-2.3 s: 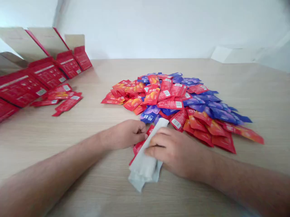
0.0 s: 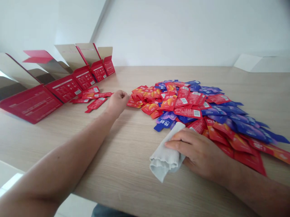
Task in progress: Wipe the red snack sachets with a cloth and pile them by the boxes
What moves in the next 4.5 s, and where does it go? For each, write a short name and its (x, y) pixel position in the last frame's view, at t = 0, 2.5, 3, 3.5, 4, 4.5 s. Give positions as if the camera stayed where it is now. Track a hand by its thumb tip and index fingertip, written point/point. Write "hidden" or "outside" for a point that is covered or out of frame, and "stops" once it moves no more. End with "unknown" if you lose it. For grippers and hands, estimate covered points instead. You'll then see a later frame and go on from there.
white cloth: (167, 153) (185, 146) (173, 157) (172, 162) (174, 149) (172, 162)
red snack sachet: hidden (162, 151) (164, 151) (166, 148) (167, 143) (165, 146)
right hand: (178, 150)/(166, 147) (195, 141)/(185, 136) (180, 157)/(172, 153) (179, 158)/(172, 156) (179, 150)/(174, 148) (179, 158)/(172, 156)

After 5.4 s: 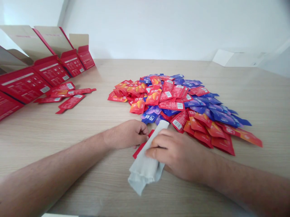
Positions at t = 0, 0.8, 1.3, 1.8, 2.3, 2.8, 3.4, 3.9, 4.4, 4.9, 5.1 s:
white cloth: (147, 160) (146, 164) (149, 153) (146, 167) (149, 153) (146, 165) (146, 165) (148, 153) (146, 161) (148, 154) (146, 162)
right hand: (155, 157)/(148, 155) (154, 161)/(148, 158) (156, 153)/(149, 150) (153, 162)/(147, 161) (156, 154)/(148, 151) (155, 161)/(148, 159) (155, 159)/(149, 159) (157, 154)/(149, 151) (155, 157)/(148, 156) (157, 154)/(150, 152) (155, 158)/(148, 156)

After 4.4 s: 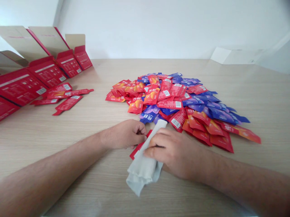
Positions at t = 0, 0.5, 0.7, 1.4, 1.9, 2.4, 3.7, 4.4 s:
white cloth: (145, 160) (147, 153) (145, 161) (144, 162) (148, 149) (145, 159) (144, 162) (145, 160)
right hand: (154, 156)/(147, 155) (156, 152)/(148, 151) (154, 156)/(147, 155) (154, 157)/(147, 155) (156, 151)/(149, 148) (155, 156)/(148, 154) stops

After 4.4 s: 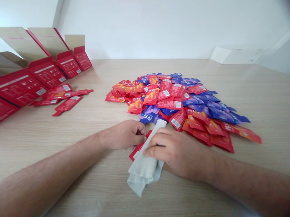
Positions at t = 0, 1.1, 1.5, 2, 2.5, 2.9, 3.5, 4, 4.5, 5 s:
white cloth: (145, 160) (148, 150) (146, 156) (146, 154) (145, 158) (145, 163) (145, 160) (147, 152) (145, 161) (147, 153)
right hand: (154, 157)/(149, 155) (156, 151)/(148, 148) (155, 155)/(149, 152) (156, 154)/(148, 151) (155, 156)/(147, 153) (154, 158)/(148, 156) (155, 157)/(147, 154) (156, 154)/(148, 151) (154, 158)/(147, 155) (156, 154)/(148, 150)

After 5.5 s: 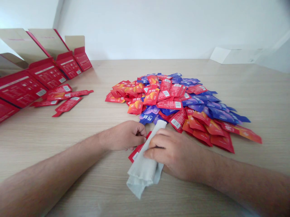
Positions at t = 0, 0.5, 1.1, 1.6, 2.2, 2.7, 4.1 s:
white cloth: (145, 162) (147, 154) (145, 160) (146, 155) (148, 152) (145, 163) (145, 162)

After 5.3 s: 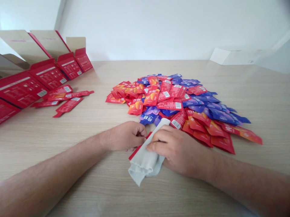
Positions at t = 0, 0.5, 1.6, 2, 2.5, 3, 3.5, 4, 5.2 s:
white cloth: (147, 155) (145, 164) (147, 155) (148, 152) (150, 145) (188, 99) (173, 116) (156, 144) (147, 158)
red snack sachet: (140, 148) (139, 151) (140, 148) (140, 148) (137, 159) (155, 143) (147, 146) (136, 153) (140, 149)
left hand: (144, 143)/(144, 144) (144, 143)/(143, 145) (144, 143)/(144, 145) (144, 142)/(144, 144) (147, 143)/(142, 142) (140, 137)/(143, 139) (140, 144)/(143, 145) (146, 143)/(144, 144) (142, 142)/(143, 146)
right hand: (156, 154)/(148, 151) (154, 160)/(147, 158) (155, 157)/(149, 153) (155, 156)/(148, 153) (160, 139)/(150, 134) (181, 102)/(180, 95) (169, 115)/(166, 107) (166, 137)/(156, 132) (153, 155)/(148, 153)

